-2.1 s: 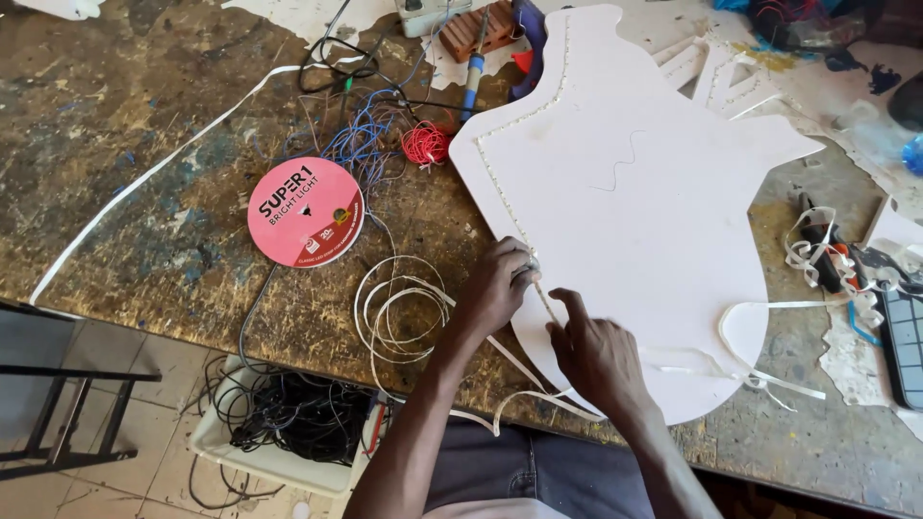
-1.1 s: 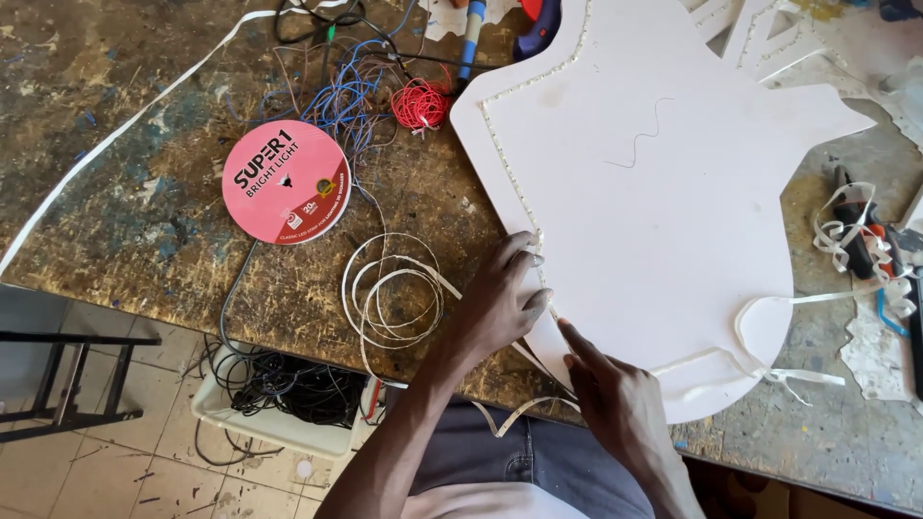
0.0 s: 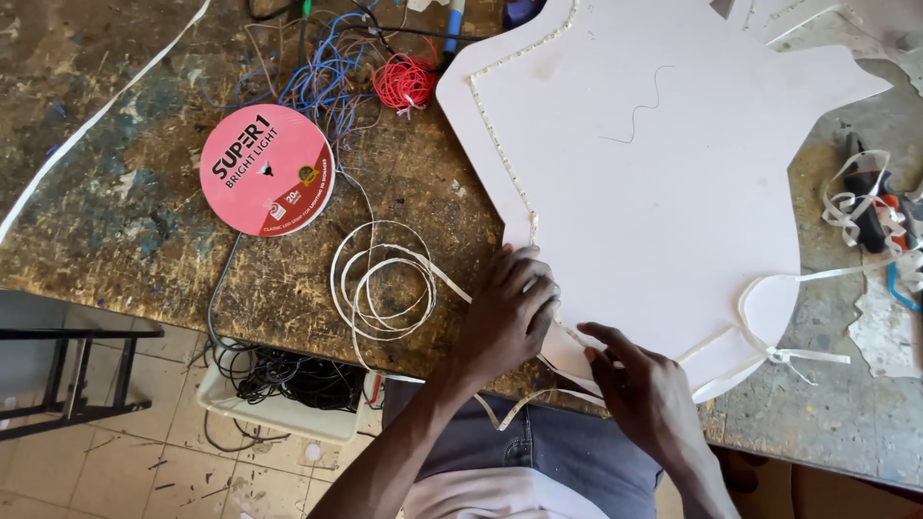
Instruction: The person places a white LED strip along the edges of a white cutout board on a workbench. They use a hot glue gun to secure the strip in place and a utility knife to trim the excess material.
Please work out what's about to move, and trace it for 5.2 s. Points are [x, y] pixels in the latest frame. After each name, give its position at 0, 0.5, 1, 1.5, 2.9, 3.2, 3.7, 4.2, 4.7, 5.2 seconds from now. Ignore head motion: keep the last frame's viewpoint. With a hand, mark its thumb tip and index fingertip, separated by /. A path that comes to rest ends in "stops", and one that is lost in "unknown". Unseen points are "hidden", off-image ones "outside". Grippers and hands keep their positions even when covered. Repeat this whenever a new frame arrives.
white LED strip: [567, 330] [587, 344] [595, 357] [590, 367] [590, 350] [592, 351] [593, 353] [599, 355] [600, 361] [616, 368]
pink LED strip reel: [267, 170] [267, 170] [267, 170] [267, 170] [304, 200] stops
left hand: [548, 300]/[552, 298] [569, 335]/[583, 315] [575, 354]/[583, 346] [588, 363]/[579, 349] [517, 326]/[499, 289] [555, 354]/[562, 318] [547, 347]/[558, 314] [573, 387]/[584, 338] [599, 412]/[584, 337] [602, 409]/[601, 352]
right hand: [589, 358]/[581, 328] [606, 367]/[594, 335] [681, 390]/[668, 382] [783, 354]/[790, 330] [656, 387]/[659, 404] [655, 388]/[665, 409] [655, 386]/[666, 406] [646, 382]/[669, 407] [641, 387]/[665, 410] [680, 390]/[674, 395]

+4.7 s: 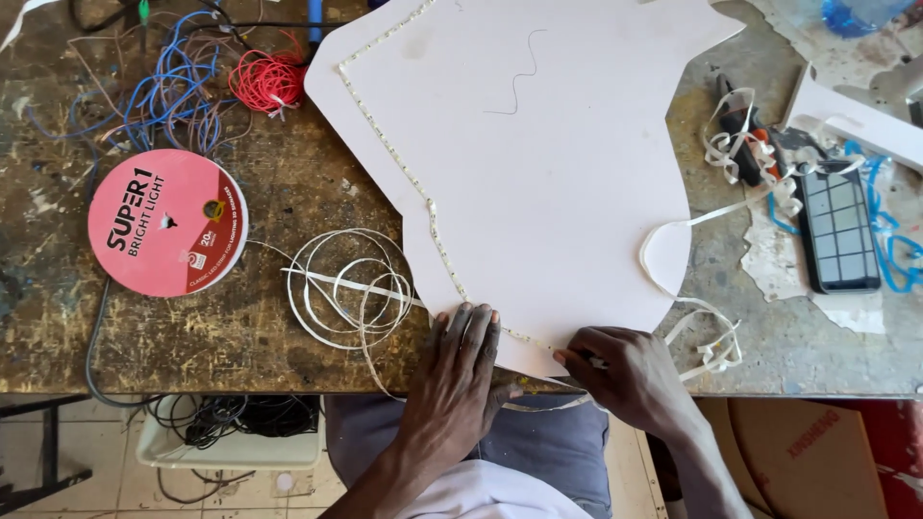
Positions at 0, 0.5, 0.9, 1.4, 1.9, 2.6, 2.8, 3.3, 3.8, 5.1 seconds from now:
white cutout board: [516, 147] [516, 147] [516, 147] [516, 147] [516, 147] [516, 147] [512, 146] [459, 128] [455, 132] [456, 125]
white LED strip: [519, 337] [535, 342] [554, 342] [565, 341] [578, 334] [605, 331] [595, 328] [493, 321] [470, 324] [512, 306]
left hand: [524, 389]/[498, 317] [526, 385]/[517, 329] [530, 390]/[529, 335] [550, 398]/[545, 332] [559, 389]/[562, 334] [603, 378]/[587, 336] [576, 372]/[566, 334] [438, 361]/[445, 326] [428, 384]/[426, 361] [490, 307]/[490, 284]
right hand: [561, 356]/[588, 373] [596, 352]/[595, 357] [624, 354]/[616, 353] [613, 333]/[629, 336] [610, 323]/[628, 329] [616, 329]/[617, 320] [630, 332]/[610, 296] [648, 302]/[640, 302] [796, 233]/[813, 214] [684, 215]/[728, 190]

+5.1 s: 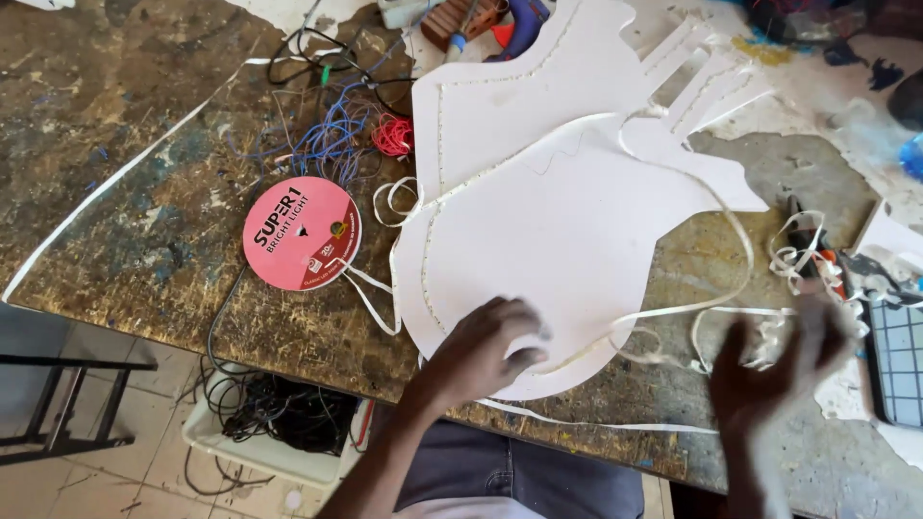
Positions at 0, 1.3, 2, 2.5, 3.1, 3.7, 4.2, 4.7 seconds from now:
white LED strip: [565, 360] [568, 366] [593, 351] [602, 344] [604, 337] [628, 310] [642, 291] [634, 266]
left hand: [546, 357]/[549, 338] [531, 372]/[528, 311] [566, 371]/[558, 328] [590, 351]/[588, 316] [612, 339]/[590, 314] [611, 330]/[614, 294] [627, 299]/[639, 296] [640, 271]/[641, 241]
right hand: [736, 312]/[778, 297] [618, 362]/[620, 362] [616, 333]/[622, 338] [615, 334]/[621, 332] [612, 324]/[627, 331] [631, 297]/[641, 287] [673, 298]/[669, 299] [640, 333]/[657, 305]

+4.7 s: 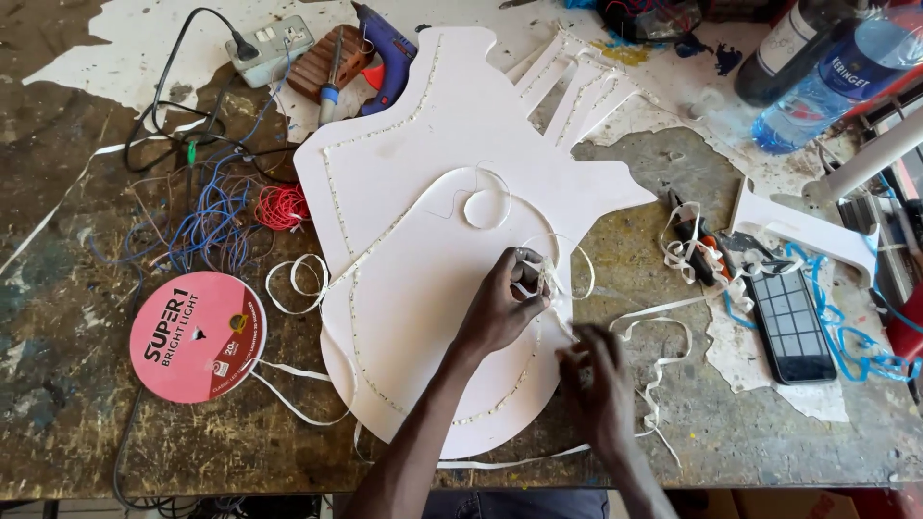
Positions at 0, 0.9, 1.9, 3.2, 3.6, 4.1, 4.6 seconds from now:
white LED strip: [539, 296] [531, 283] [541, 295] [541, 270] [541, 265] [543, 260] [555, 239]
curly white backing paper strip: [656, 311] hidden [667, 244] stops
left hand: [545, 300]/[541, 270] [531, 290]/[532, 285] [556, 274]/[534, 278] [550, 258]/[540, 255] [552, 253]/[537, 259] [544, 249]/[536, 249] [552, 241]/[536, 244]

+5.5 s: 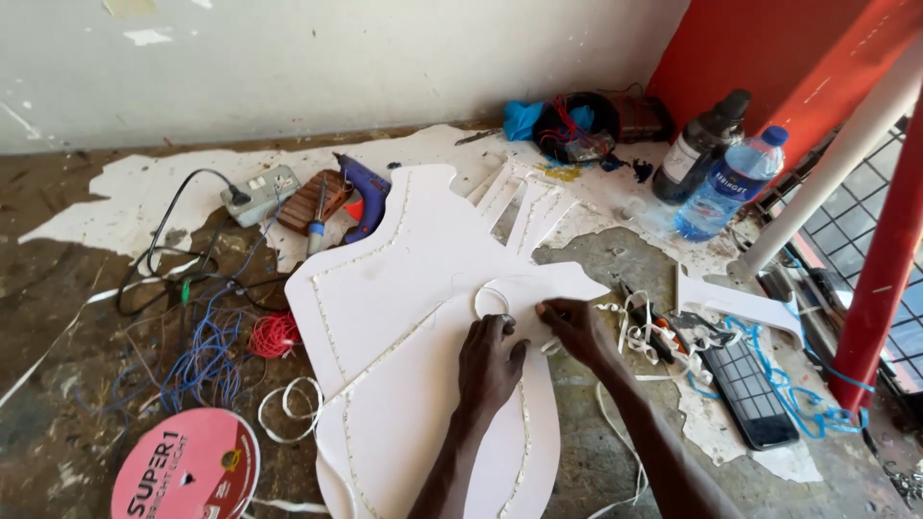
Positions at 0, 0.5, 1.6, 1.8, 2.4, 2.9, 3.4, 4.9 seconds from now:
white LED strip: [525, 329] [524, 326] [531, 323] [530, 324] [547, 302] [576, 289] [563, 277] [574, 272]
curly white backing paper strip: [629, 324] [629, 324] [629, 324] [629, 324] [629, 324] [644, 323] [628, 319] [641, 305]
left hand: [525, 341]/[513, 326] [515, 335]/[521, 332] [523, 346]/[522, 345] [518, 347]/[522, 345] [540, 318]/[542, 313] [579, 286]/[577, 267] [580, 246]/[581, 247] [573, 274]/[580, 262]
right hand: [540, 305]/[538, 308] [541, 301]/[547, 297] [546, 304]/[554, 305] [545, 305]/[553, 304] [564, 302]/[559, 292] [589, 289]/[592, 284] [544, 300]/[553, 297] [647, 286]/[644, 275]

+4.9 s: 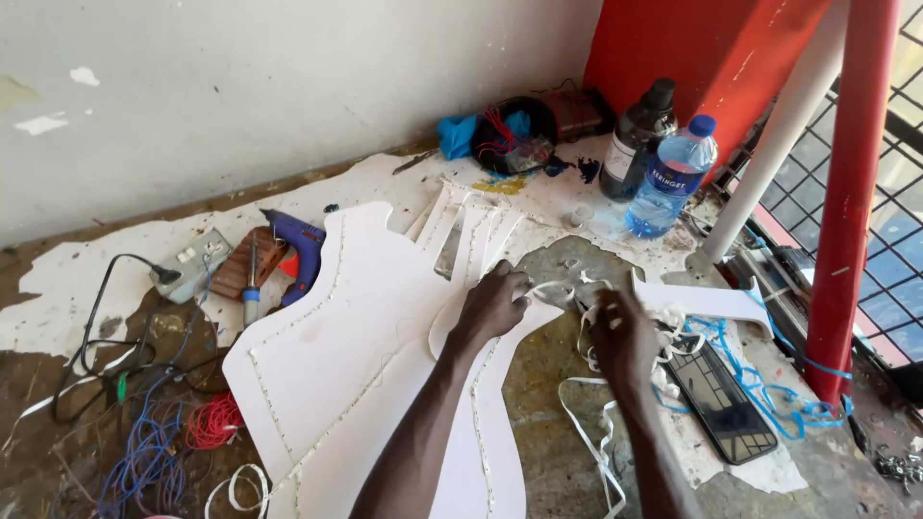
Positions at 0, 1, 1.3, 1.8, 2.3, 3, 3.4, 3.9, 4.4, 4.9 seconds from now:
white LED strip: [525, 296] [511, 310] [506, 312] [469, 341] [476, 353] [488, 353] [496, 353] [501, 353] [500, 354] [492, 348]
curly white backing paper strip: [594, 324] [605, 347] stops
left hand: [523, 298]/[530, 284] [501, 311]/[508, 305] [511, 324]/[501, 309] [468, 352]/[468, 339] [475, 363]/[479, 344] [487, 359]/[488, 354] [491, 354]/[497, 350] [494, 355]/[502, 355] [495, 354]/[500, 353] [486, 350]/[492, 347]
right hand: [599, 302]/[594, 291] [517, 315]/[519, 315] [512, 322]/[508, 312] [485, 334]/[473, 334] [487, 357]/[484, 354] [488, 358]/[491, 356] [502, 355]/[503, 357] [505, 357]/[506, 359] [505, 362]/[504, 357] [497, 353]/[498, 351]

